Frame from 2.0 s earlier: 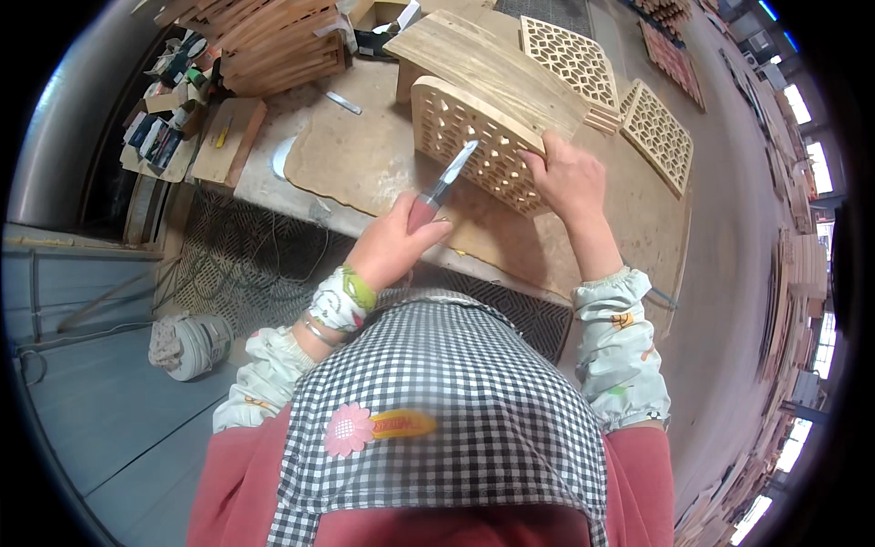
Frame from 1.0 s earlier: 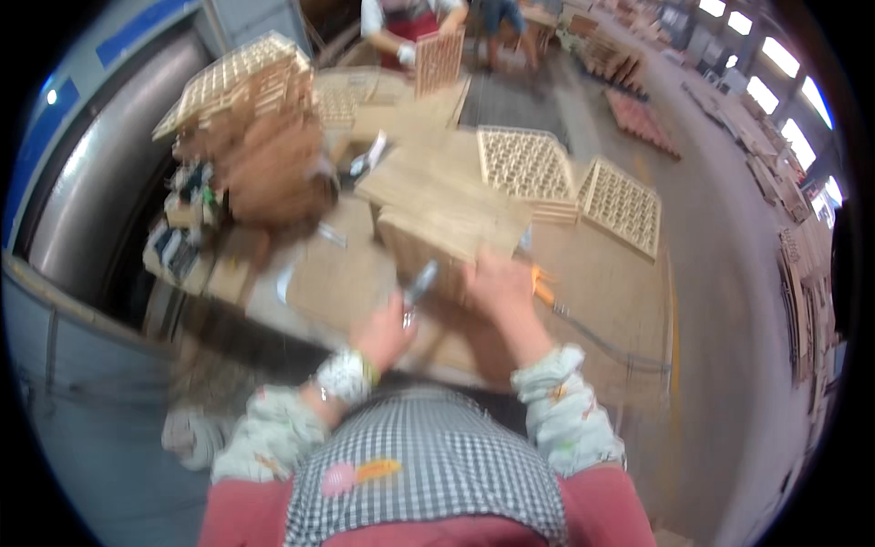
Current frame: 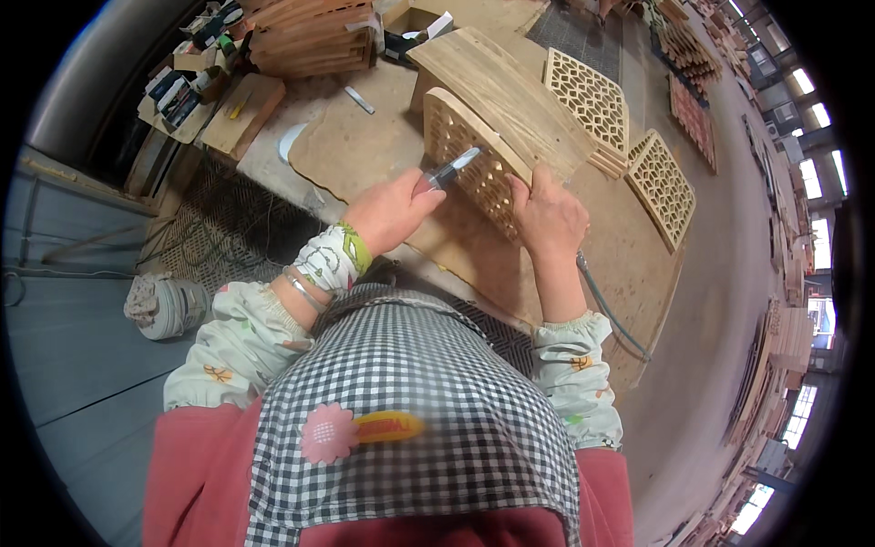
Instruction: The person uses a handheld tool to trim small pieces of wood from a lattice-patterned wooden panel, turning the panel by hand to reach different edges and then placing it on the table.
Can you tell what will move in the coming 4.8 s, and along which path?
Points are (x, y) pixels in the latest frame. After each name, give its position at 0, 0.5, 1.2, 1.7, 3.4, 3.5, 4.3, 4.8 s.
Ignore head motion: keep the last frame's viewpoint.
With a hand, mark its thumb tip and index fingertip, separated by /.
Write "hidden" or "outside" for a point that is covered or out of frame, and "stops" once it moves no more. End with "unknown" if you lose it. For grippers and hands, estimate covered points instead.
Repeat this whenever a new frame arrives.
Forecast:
wooden lattice panel: (477, 161) (478, 163) (490, 161) (556, 102) (505, 185) (508, 182) (514, 194) (516, 194)
red pneumatic filing tool: (435, 181) (430, 206) (412, 218) (391, 251) (451, 196) (456, 194) (453, 204) (456, 203)
left hand: (438, 192)/(416, 193) (438, 180)/(446, 215) (417, 232)/(408, 242) (392, 265)/(385, 273) (444, 226)/(429, 205) (448, 224)/(433, 205) (454, 226)/(435, 209) (459, 205)/(446, 226)
right hand: (514, 179)/(539, 187) (519, 178)/(542, 179) (529, 179)/(554, 189) (642, 186)/(653, 171) (528, 230)/(552, 239) (528, 228)/(552, 237) (553, 214)/(575, 222) (563, 214)/(580, 213)

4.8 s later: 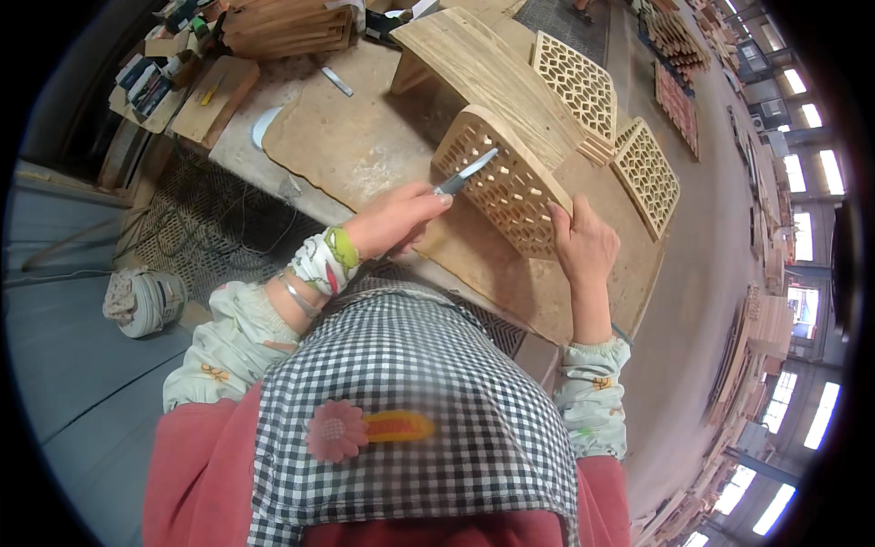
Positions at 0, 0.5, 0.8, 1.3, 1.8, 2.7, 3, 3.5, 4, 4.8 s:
red pneumatic filing tool: (442, 193) (441, 215) (445, 213) (434, 210) (435, 192) (428, 208) (432, 207) (425, 197) (417, 200) (431, 176)
left hand: (445, 196)/(430, 217) (447, 188)/(460, 221) (443, 202)/(450, 234) (435, 200)/(443, 229) (440, 195)/(435, 212) (420, 207)/(429, 232) (433, 203)/(435, 224) (428, 198)/(424, 213) (420, 213)/(400, 215) (433, 196)/(417, 175)
right hand: (552, 205)/(569, 204) (549, 210)/(569, 213) (548, 213)/(566, 216) (537, 211)/(559, 222) (534, 208)/(556, 219) (530, 214)/(552, 222) (533, 212)/(554, 221) (531, 211)/(553, 222) (550, 195)/(563, 200) (538, 200)/(557, 214)

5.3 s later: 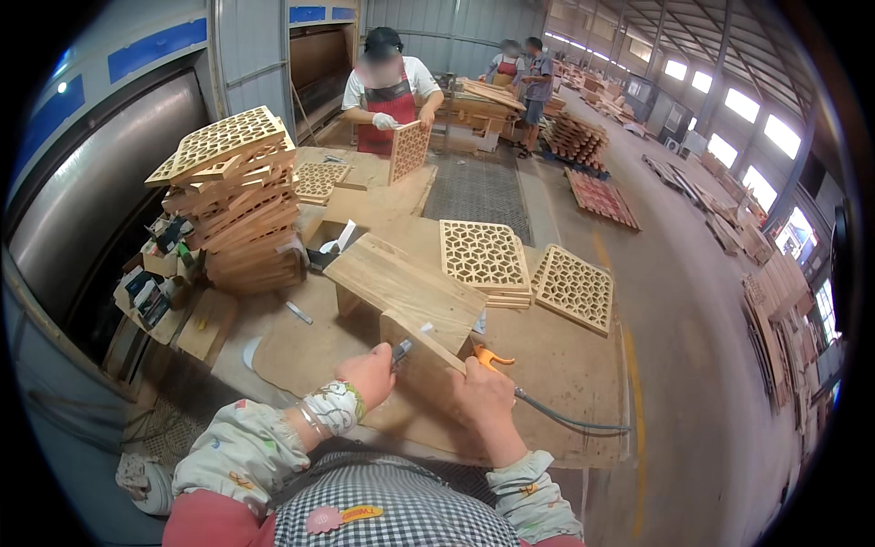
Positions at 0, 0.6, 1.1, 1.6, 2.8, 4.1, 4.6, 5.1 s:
wooden lattice panel: (424, 350) (429, 369) (432, 365) (436, 372) (435, 370) (381, 423) (370, 413) (380, 393)
red pneumatic filing tool: (392, 356) (378, 387) (302, 365) (299, 350) (299, 350) (299, 350) (303, 339) (272, 393)
left hand: (393, 374)/(380, 363) (378, 401)/(365, 387) (318, 376)/(301, 360) (296, 419)/(293, 409) (296, 487)/(293, 491) (269, 405)/(274, 399) (317, 353)/(303, 343) (260, 392)/(283, 392)
right hand: (453, 371)/(472, 376) (462, 371)/(478, 368) (473, 375)/(491, 374) (480, 377)/(500, 385) (471, 390)/(494, 396) (432, 442)/(446, 437) (413, 435)/(431, 436) (420, 411)/(434, 398)

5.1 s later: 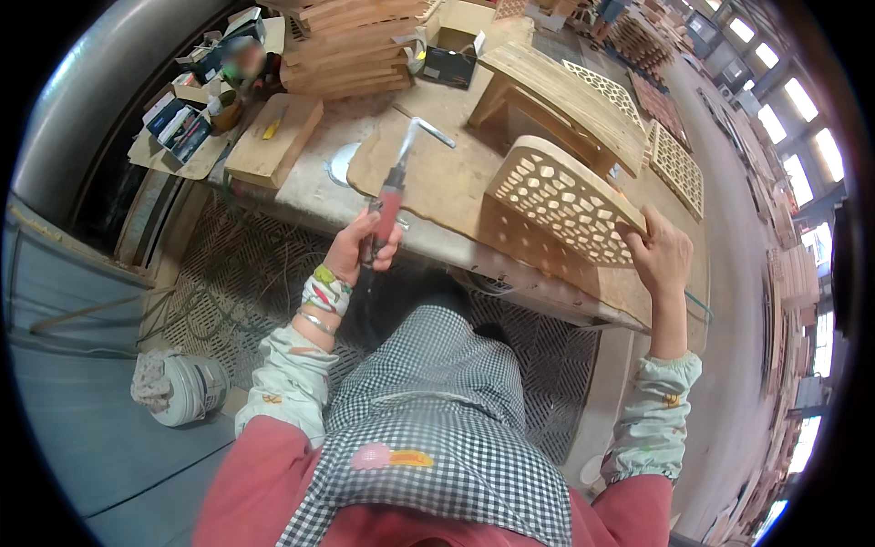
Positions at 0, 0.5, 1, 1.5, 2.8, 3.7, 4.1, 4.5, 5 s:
wooden lattice panel: (563, 204) (539, 224) (528, 243) (527, 248) (541, 267) (516, 261) (522, 269) (535, 274) (530, 247)
red pneumatic filing tool: (388, 208) (411, 301) (434, 307) (453, 290) (464, 323) (421, 340) (409, 354) stops
left hand: (371, 207)/(399, 210) (420, 332)/(411, 269) (441, 343)/(428, 271) (453, 318)/(444, 257) (472, 329)/(481, 314) (431, 366)/(429, 313) (418, 384)/(419, 333) (408, 379)/(411, 326) (421, 384)/(415, 328)
right hand: (623, 226)/(636, 214) (594, 255)/(620, 265) (579, 282)/(607, 286) (575, 281)/(605, 289) (597, 298)/(625, 299) (582, 289)/(610, 299) (569, 309)/(595, 314) (559, 314)/(591, 314) (577, 283)/(609, 291)

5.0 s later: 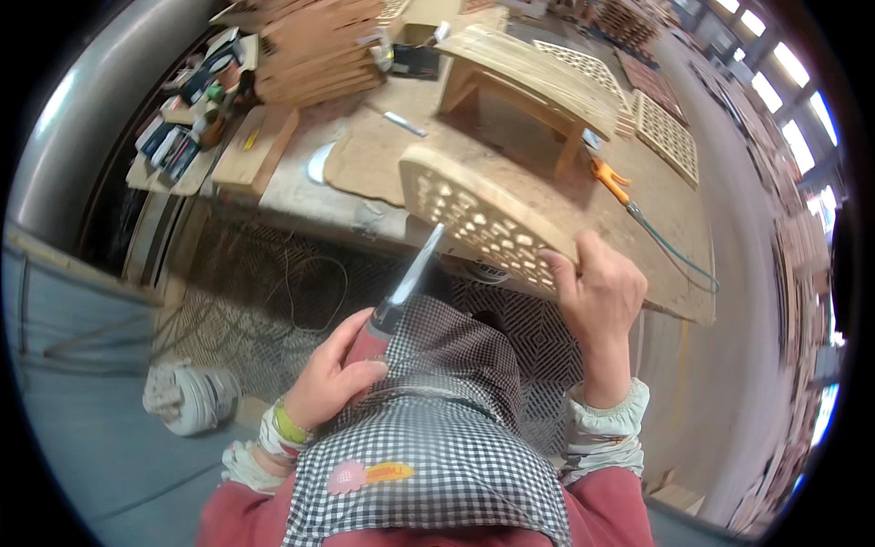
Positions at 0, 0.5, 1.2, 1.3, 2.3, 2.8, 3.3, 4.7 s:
wooden lattice panel: (485, 222) (421, 213) (422, 214) (423, 211) (427, 210) (425, 210) (424, 219) (443, 207)
red pneumatic filing tool: (372, 339) (335, 305) (349, 287) (351, 285) (354, 312) (340, 285) (362, 245) (350, 243)
left hand: (383, 367)/(380, 313) (346, 331)/(337, 290) (348, 292)/(367, 273) (348, 287)/(372, 272) (351, 312)/(375, 303) (354, 303)/(330, 264) (366, 274)/(341, 253) (362, 263)/(334, 258)
right hand: (540, 254)/(579, 261) (479, 226)/(523, 231) (485, 229)/(528, 229) (486, 226)/(529, 226) (494, 206)/(531, 209) (482, 199)/(524, 212) (463, 203)/(503, 210) (438, 205)/(471, 197)

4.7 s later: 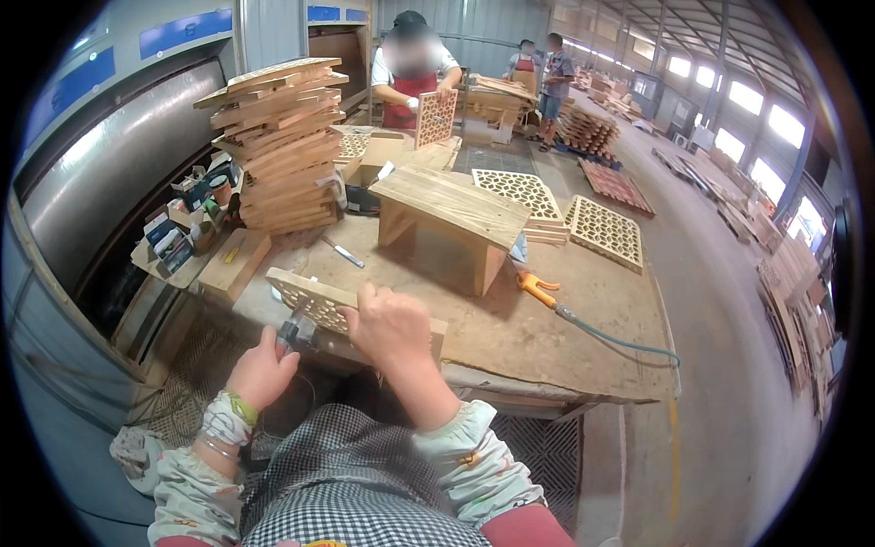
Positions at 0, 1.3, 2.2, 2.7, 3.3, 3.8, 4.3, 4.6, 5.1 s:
red pneumatic filing tool: (286, 338) (316, 437) (318, 441) (317, 445) (324, 445) (268, 399) (270, 386) (267, 385) (279, 376)
left hand: (293, 354)/(274, 347) (324, 448)/(322, 446) (327, 457)/(322, 443) (325, 458)/(324, 449) (326, 452)/(332, 453) (257, 395)/(285, 399) (257, 367)/(289, 378) (258, 365)/(286, 374) (271, 356)/(298, 365)
right hand: (346, 313)/(370, 307) (385, 295)/(413, 299) (378, 295)/(410, 289) (353, 301)/(369, 291) (353, 300)/(371, 290) (350, 306)/(376, 304) (346, 322)/(372, 316) (350, 327)/(378, 319) (348, 331)/(373, 319)

